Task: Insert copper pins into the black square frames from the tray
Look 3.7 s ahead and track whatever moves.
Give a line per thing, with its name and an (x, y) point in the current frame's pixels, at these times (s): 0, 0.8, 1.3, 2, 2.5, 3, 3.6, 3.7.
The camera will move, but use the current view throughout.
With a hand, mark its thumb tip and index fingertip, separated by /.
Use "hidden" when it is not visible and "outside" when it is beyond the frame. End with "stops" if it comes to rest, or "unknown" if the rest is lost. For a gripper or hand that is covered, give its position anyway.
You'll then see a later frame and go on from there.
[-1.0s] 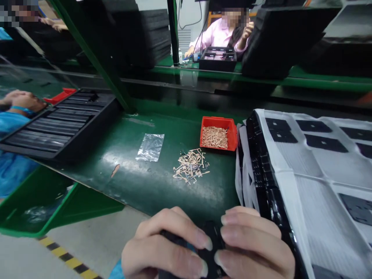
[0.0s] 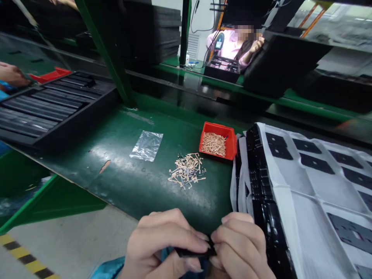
black square frame: (198, 254) (210, 241) (213, 232) (202, 213) (204, 213) (201, 218) (195, 223) (194, 227)
left hand: (208, 260)/(213, 252) (216, 242)/(226, 240) (216, 235)/(225, 231) (182, 238)/(198, 222) (212, 223)/(212, 205) (190, 235)/(197, 226) (189, 245)/(195, 237) (188, 246)/(194, 242)
right hand: (219, 237)/(210, 254) (233, 224)/(223, 250) (243, 224)/(229, 232) (224, 207)/(221, 196) (222, 213)/(224, 198) (218, 214)/(218, 202) (212, 222)/(211, 211) (211, 225)/(211, 213)

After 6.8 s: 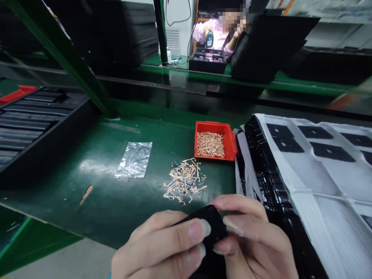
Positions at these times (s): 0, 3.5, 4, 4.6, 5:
black square frame: (205, 232) (202, 243) (201, 228) (197, 228) (198, 226)
left hand: (194, 247)/(196, 252) (185, 223)/(194, 230) (186, 202)/(197, 228) (185, 200)/(193, 230) (187, 215)/(195, 220)
right hand: (218, 229)/(226, 227) (231, 247)/(221, 233) (229, 227)/(220, 222) (222, 222)/(215, 226) (224, 218)/(227, 220)

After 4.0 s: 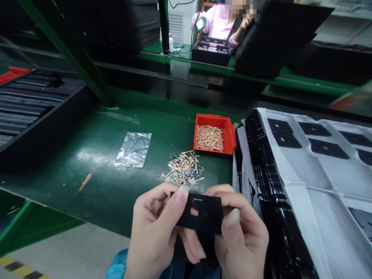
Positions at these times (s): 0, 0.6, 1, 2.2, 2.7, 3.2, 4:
black square frame: (198, 213) (194, 214) (195, 211) (207, 236) (210, 262) hidden hidden
left hand: (185, 189)/(194, 213) (183, 187)/(190, 215) (185, 201)/(192, 206) unknown
right hand: (224, 213)/(216, 208) (218, 209)/(211, 212) (220, 205)/(223, 207) (225, 241)/(221, 230) (226, 258)/(241, 240) outside outside

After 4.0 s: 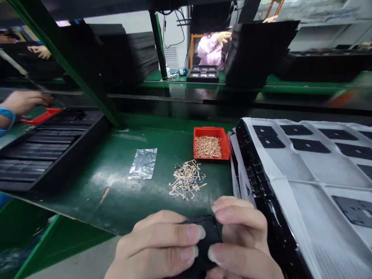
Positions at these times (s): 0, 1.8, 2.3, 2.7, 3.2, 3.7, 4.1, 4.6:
black square frame: (201, 244) (189, 118) (209, 113) stops
copper pin: hidden hidden hidden hidden (175, 187) (176, 196) (174, 201) (175, 201)
left hand: (187, 269)/(191, 257) (190, 110)/(185, 106) (175, 158)/(173, 154) (183, 194)/(181, 195) (168, 185)/(179, 185) (160, 192)/(175, 200) (157, 192)/(171, 206) (155, 196)/(171, 212)
right hand: (224, 260)/(213, 260) (184, 218)/(166, 221) unknown

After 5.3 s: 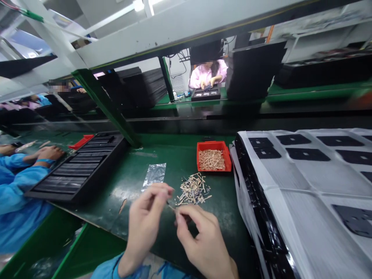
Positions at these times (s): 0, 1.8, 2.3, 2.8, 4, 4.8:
copper pin: (171, 206) hidden hidden hidden hidden (190, 217)
black square frame: hidden outside outside (200, 195) (182, 225) (189, 228)
left hand: (161, 191)/(166, 200) (276, 166)/(272, 169) outside (219, 197)/(204, 177) (191, 226)/(194, 214) (176, 211)/(192, 223)

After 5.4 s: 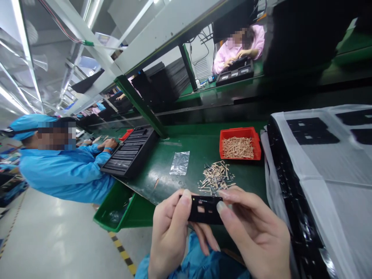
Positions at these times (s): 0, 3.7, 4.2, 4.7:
black square frame: (205, 209) (245, 191) (210, 125) (216, 124)
right hand: (221, 207)/(220, 198) (264, 200)/(239, 208) (210, 182)/(198, 180) (152, 229)/(171, 223)

